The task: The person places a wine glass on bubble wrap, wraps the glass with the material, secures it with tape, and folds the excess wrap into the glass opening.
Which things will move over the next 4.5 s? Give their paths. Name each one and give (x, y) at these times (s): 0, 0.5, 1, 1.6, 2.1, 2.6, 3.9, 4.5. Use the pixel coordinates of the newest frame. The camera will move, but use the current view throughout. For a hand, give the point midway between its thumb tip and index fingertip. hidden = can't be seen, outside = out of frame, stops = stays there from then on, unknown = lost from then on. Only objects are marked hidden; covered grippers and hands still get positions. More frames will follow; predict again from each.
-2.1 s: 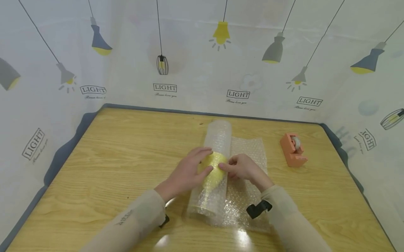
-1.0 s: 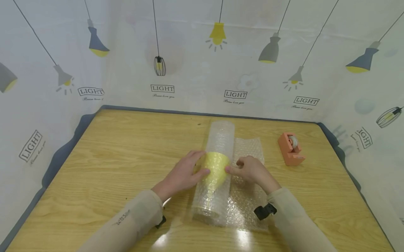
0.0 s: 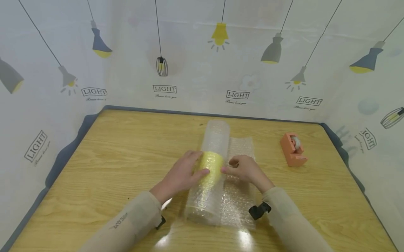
yellow wine glass: (211, 168) (214, 168) (218, 170) (221, 170) (223, 171) (225, 172) (220, 172) (224, 171)
bubble wrap sheet: (215, 175) (217, 175) (219, 175) (221, 175) (223, 175) (225, 175) (220, 175) (224, 176)
left hand: (206, 160) (212, 161) (217, 162) (224, 163) (227, 165) (220, 160) (216, 162) (224, 163)
right hand: (225, 165) (228, 166) (230, 167) (230, 162) (229, 165) (233, 166) (232, 167) (238, 169)

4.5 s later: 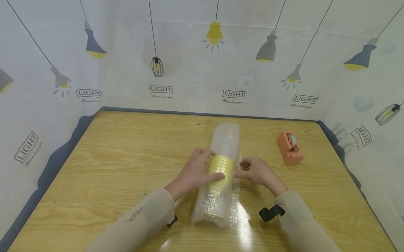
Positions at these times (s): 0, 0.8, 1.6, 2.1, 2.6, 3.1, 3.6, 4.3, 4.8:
yellow wine glass: (221, 171) (226, 173) (225, 173) (223, 173) (225, 173) (227, 172) (224, 171) (227, 172) (231, 172)
bubble wrap sheet: (221, 175) (225, 175) (224, 175) (222, 175) (225, 175) (227, 174) (224, 174) (227, 174) (231, 175)
left hand: (220, 163) (227, 165) (214, 160) (214, 159) (212, 159) (215, 160) (216, 158) (219, 161) (227, 162)

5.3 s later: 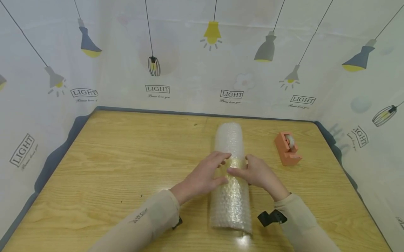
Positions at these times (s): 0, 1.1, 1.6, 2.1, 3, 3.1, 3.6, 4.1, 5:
left hand: (229, 165) (219, 167) (225, 167) (230, 168) (223, 168) (223, 168) (226, 169) (231, 169) (240, 170)
right hand: (234, 164) (230, 167) (235, 165) (234, 167) (231, 164) (230, 164) (234, 165) (260, 157) (291, 151)

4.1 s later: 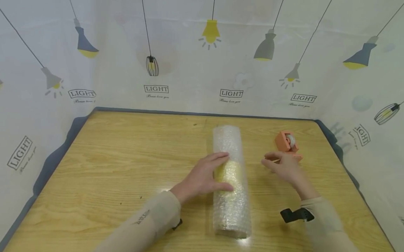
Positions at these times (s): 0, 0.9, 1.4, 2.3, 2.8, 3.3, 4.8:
piece of clear tape: hidden hidden hidden hidden (296, 152) hidden (296, 162)
left hand: (231, 169) (240, 171) stops
right hand: (261, 157) (292, 150) (288, 152) (289, 149) (293, 150) unknown

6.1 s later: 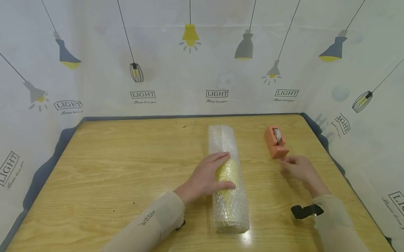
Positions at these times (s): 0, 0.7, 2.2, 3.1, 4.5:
piece of clear tape: (282, 160) (267, 166) (237, 167) (229, 168) (224, 170)
right hand: (278, 163) (263, 167) (238, 170) (231, 171) (228, 171)

